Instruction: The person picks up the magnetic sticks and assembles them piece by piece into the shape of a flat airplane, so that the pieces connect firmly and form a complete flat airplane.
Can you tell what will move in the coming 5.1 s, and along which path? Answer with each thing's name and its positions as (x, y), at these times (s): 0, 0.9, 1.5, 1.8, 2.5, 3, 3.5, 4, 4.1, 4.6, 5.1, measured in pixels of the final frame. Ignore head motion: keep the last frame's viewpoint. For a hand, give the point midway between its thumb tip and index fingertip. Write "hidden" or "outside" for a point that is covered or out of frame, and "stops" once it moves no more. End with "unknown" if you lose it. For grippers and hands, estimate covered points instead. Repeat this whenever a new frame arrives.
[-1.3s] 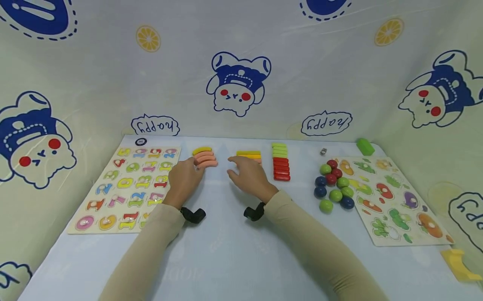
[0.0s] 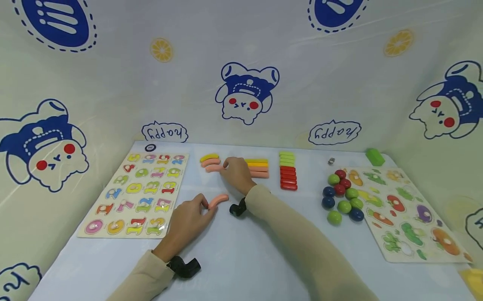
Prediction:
curved pink magnetic stick: (217, 200) (240, 212) (242, 211) (242, 211) (240, 217) (244, 215) (242, 213) (242, 213) (241, 212) (245, 236) (241, 234)
curved pink magnetic stick: (214, 168) (276, 206) (270, 206) (261, 205) (256, 215) (257, 213) (258, 210) (259, 208) (256, 209) (254, 215) (248, 208)
left hand: (209, 208) (233, 224) (245, 208) (244, 208) (243, 209) (248, 214) (245, 211) (245, 211) (245, 211) (249, 216) (247, 206)
right hand: (220, 169) (280, 211) (273, 211) (265, 211) (259, 212) (253, 217) (257, 214) (260, 213) stops

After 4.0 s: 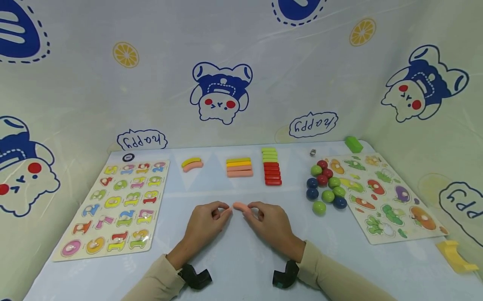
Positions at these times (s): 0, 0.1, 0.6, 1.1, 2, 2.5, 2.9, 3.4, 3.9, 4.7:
curved pink magnetic stick: (226, 214) (224, 213) (230, 237) (226, 236) (218, 234) (219, 235) (219, 234) (219, 235) (218, 235) (230, 225)
curved pink magnetic stick: (242, 207) (239, 209) (237, 216) (231, 209) (223, 208) (223, 208) (223, 208) (223, 208) (223, 208) (235, 201)
straight pink magnetic stick: (240, 174) (240, 174) (240, 174) (240, 174) (238, 180) (239, 188) (245, 193) (238, 176) stops
short red magnetic stick: (273, 183) (273, 183) (273, 183) (273, 183) (273, 183) (273, 183) (273, 183) (273, 183) (268, 183) (264, 192)
left hand: (229, 212) (229, 212) (233, 217) (231, 206) (226, 209) (225, 208) (225, 208) (226, 208) (225, 208) (239, 201)
right hand: (244, 212) (245, 213) (243, 212) (246, 210) (239, 180) (243, 189) (248, 194) (240, 177) (261, 182) (266, 195)

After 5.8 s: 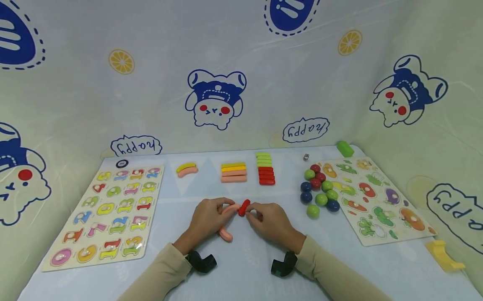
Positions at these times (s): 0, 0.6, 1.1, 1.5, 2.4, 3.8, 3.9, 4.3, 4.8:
green magnetic ball: (312, 212) (312, 212) (312, 212) (312, 212) (312, 211) (266, 204) (261, 202) (257, 205) (257, 206)
right hand: (244, 215) (246, 211) (244, 212) (244, 212) (314, 210) (264, 206) (259, 204) (255, 206) (255, 208)

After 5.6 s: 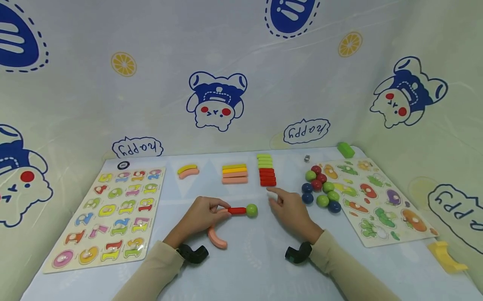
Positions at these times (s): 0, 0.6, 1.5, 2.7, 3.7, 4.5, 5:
short red magnetic stick: (268, 183) (267, 189) (264, 199) (254, 198) (249, 199) stops
dark blue magnetic ball: (307, 198) (307, 198) (307, 198) (307, 198) (306, 199) (304, 201) (264, 186)
left hand: (229, 213) (229, 213) (253, 211) stops
right hand: (265, 196) (263, 192) (262, 202) (255, 197) (295, 200) (303, 202) (264, 187)

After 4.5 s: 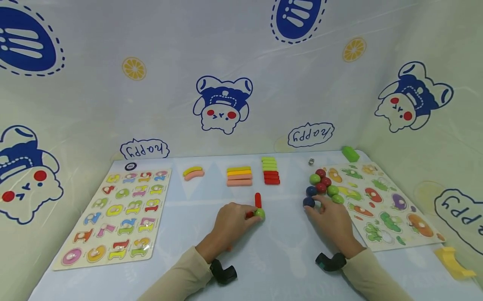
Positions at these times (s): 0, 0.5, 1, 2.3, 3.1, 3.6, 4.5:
short red magnetic stick: (250, 215) (249, 214) (249, 214) (241, 217) hidden hidden (237, 220)
green magnetic ball: (260, 215) (258, 213) (258, 214) (250, 216) (245, 219) stops
dark blue magnetic ball: (309, 203) (269, 188) (256, 186) (246, 192) (238, 194) stops
curved pink magnetic stick: (194, 174) (194, 174) (194, 174) (194, 174) (192, 174) (194, 175) (249, 182)
left hand: (259, 217) (258, 215) (257, 216) (248, 219) (243, 222) stops
right hand: (307, 205) (269, 189) (256, 187) (246, 187) (199, 172) (197, 174) (253, 183)

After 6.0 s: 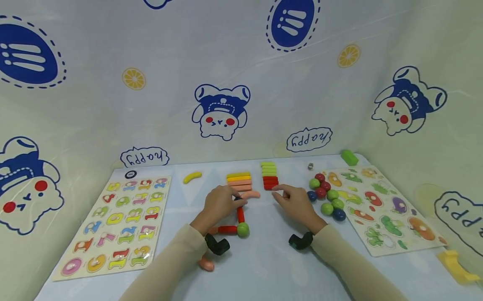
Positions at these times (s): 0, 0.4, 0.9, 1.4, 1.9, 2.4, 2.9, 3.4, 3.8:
dark blue magnetic ball: (339, 215) (339, 214) (339, 214) (337, 213) (305, 217) (268, 199) stops
right hand: (272, 193) (321, 206) (341, 217) (336, 216) (304, 220) (266, 202) stops

